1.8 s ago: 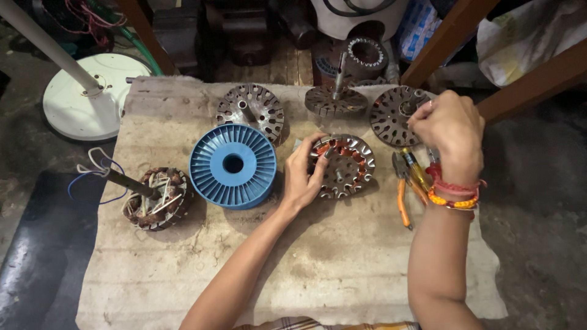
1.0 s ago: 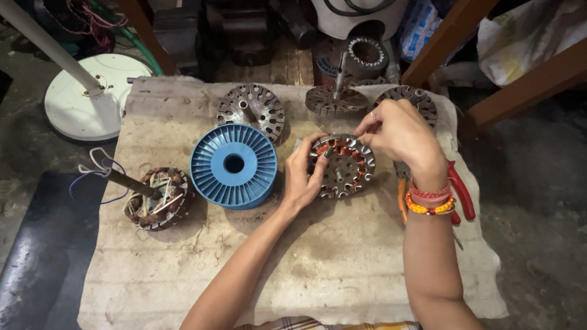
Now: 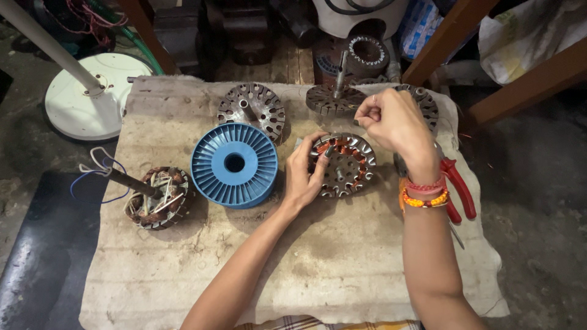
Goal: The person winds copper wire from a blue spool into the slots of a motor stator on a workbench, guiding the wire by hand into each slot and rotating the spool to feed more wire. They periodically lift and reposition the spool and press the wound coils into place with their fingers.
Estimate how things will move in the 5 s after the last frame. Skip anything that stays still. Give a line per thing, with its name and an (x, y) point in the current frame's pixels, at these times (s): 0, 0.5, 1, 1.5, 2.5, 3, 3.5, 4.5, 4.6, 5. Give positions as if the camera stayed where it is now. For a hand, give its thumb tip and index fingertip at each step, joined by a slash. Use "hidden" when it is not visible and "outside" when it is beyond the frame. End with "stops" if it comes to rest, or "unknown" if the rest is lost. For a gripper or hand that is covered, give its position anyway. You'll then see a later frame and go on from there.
blue spool of copper wire: (235, 165) (235, 165) (235, 165) (235, 165) (235, 165) (235, 165) (235, 165) (236, 140) (234, 140) (237, 167)
stator with bright copper coils and white slot liners: (343, 165) (327, 153) (321, 140) (326, 131) (300, 161) (328, 98) (342, 152) (372, 132) stops
left hand: (324, 154)/(323, 134) (321, 150)/(319, 131) (318, 146)/(316, 126) (320, 142)/(318, 123) (302, 146)/(295, 133) (308, 114)/(292, 97) (309, 125)/(298, 105) (257, 163)/(212, 145) (259, 155)/(220, 143) (266, 187)/(233, 165)
right hand: (363, 121)/(360, 116) (341, 114)/(340, 111) (358, 116)/(356, 114) (411, 109)/(410, 107) (299, 113)/(306, 122) (307, 81)/(314, 90) (311, 89)/(313, 97) (370, 126)/(370, 115) (373, 121)/(373, 112) (371, 125)/(368, 116)

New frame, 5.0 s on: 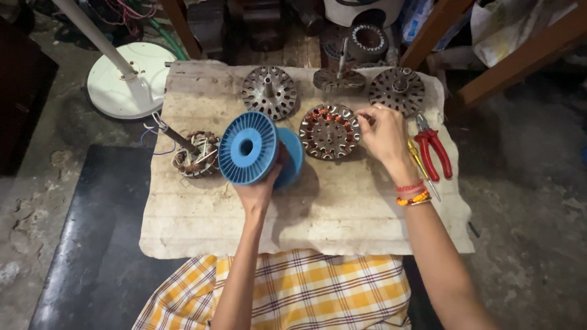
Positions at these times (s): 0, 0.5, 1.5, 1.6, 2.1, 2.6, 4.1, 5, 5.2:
blue spool of copper wire: (258, 150) (276, 171) (266, 175) (266, 173) (263, 171) (244, 157) (310, 172) (307, 174) (304, 170)
stator with bright copper coils and white slot liners: (330, 132) (330, 132) (330, 132) (330, 132) (330, 132) (329, 135) (305, 116) stops
left hand: (280, 165)/(255, 149) (283, 191)/(272, 168) (266, 193)/(264, 163) (271, 190)/(266, 163) (266, 189)/(259, 157) (251, 174)/(238, 152) (316, 194)/(311, 168) (303, 195)/(302, 170) (304, 188)/(299, 165)
right hand: (361, 118)/(359, 111) (302, 151)/(284, 127) (269, 133)/(270, 128) (268, 117)/(265, 112) (281, 98)/(272, 85) (318, 111)/(327, 101) unknown

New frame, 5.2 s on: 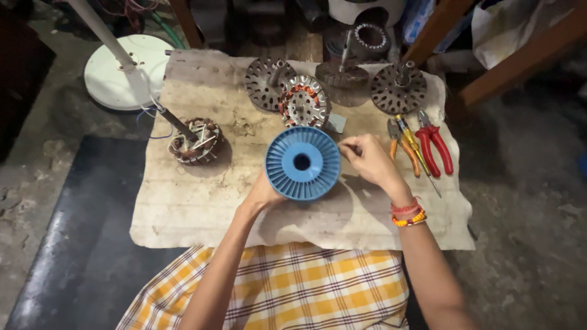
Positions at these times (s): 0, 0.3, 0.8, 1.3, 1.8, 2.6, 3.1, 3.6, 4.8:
blue spool of copper wire: (303, 165) (283, 135) (305, 140) (300, 146) (285, 125) (296, 166) (283, 140) (271, 134) (268, 154)
left hand: (302, 182)/(298, 158) (297, 146)/(281, 130) (285, 133)/(296, 134) (309, 158)/(295, 136) (279, 135)/(280, 122) (296, 164)/(291, 144) (283, 151)/(275, 137) (268, 151)/(269, 135) (264, 165)/(257, 151)
right hand: (342, 150)/(337, 142) (329, 166)/(320, 156) (329, 165)/(322, 151) (346, 151)/(341, 127) (313, 175)/(319, 152) (349, 149)/(354, 135) (312, 176)/(315, 174) (306, 188)/(312, 185) (312, 195)/(318, 198)

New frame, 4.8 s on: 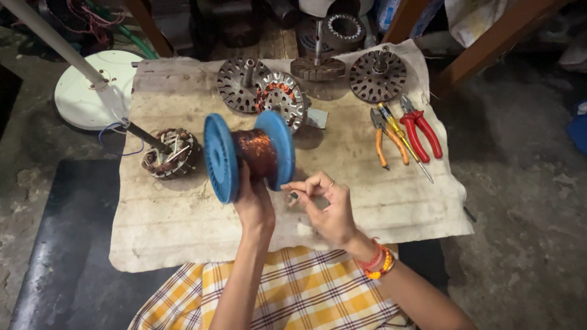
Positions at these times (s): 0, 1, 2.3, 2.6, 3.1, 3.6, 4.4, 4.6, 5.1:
blue spool of copper wire: (249, 155) (272, 156) (275, 154) (256, 140) (263, 147) (265, 132) (272, 149) (268, 145) (249, 140)
left hand: (246, 167)/(237, 153) (282, 171)/(267, 153) (279, 172)/(269, 156) (246, 153)/(253, 140) (238, 145)/(255, 138) (269, 149)/(262, 136) (256, 144)/(264, 140) (270, 153)/(264, 138) (252, 154)/(244, 141)
right hand: (297, 191)/(305, 194) (322, 149)/(331, 150) (315, 154)/(318, 153) (291, 187)/(296, 185) (308, 148)/(312, 142) (297, 168)/(301, 168) (319, 133)/(312, 121) (332, 123)/(326, 112) (302, 174)/(303, 165)

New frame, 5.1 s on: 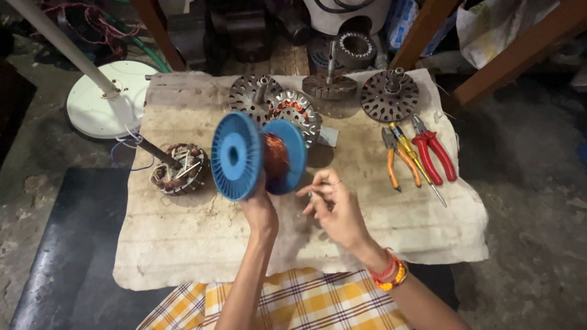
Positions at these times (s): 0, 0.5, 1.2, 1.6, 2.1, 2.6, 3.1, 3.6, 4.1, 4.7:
blue spool of copper wire: (259, 157) (236, 158) (239, 161) (255, 163) (261, 164) (243, 162) (258, 161) (259, 159) (253, 94) (256, 144)
left hand: (261, 171)/(254, 158) (225, 170)/(230, 153) (225, 172)/(234, 160) (239, 169)/(246, 156) (249, 173)/(245, 160) (228, 170)/(236, 156) (253, 174)/(247, 159) (267, 173)/(254, 161) (248, 111)/(253, 98) (228, 144)/(260, 138)
right hand: (313, 194)/(313, 185) (456, 158)/(461, 139) (479, 199)/(473, 174) (515, 172)/(503, 162) (533, 212)/(535, 205) (491, 107)/(504, 73) (365, 161)/(363, 114) (304, 151)/(300, 143) (290, 152)/(276, 128) (310, 177)/(299, 174)

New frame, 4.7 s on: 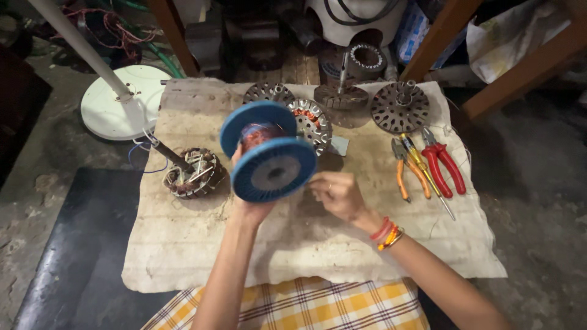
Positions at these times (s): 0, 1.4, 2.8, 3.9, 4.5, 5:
blue spool of copper wire: (268, 151) (288, 165) (272, 152) (277, 155) (275, 157) (285, 158)
left hand: (241, 150)/(272, 145) (271, 160)/(275, 162) (243, 160)/(277, 144) (281, 174)/(285, 172) (243, 162)/(271, 143) (257, 151)/(277, 146)
right hand: (320, 186)/(309, 182) (337, 159)/(346, 153) (314, 191)/(327, 197) (307, 198)/(314, 205) (321, 200)/(322, 203) (344, 189)/(336, 185)

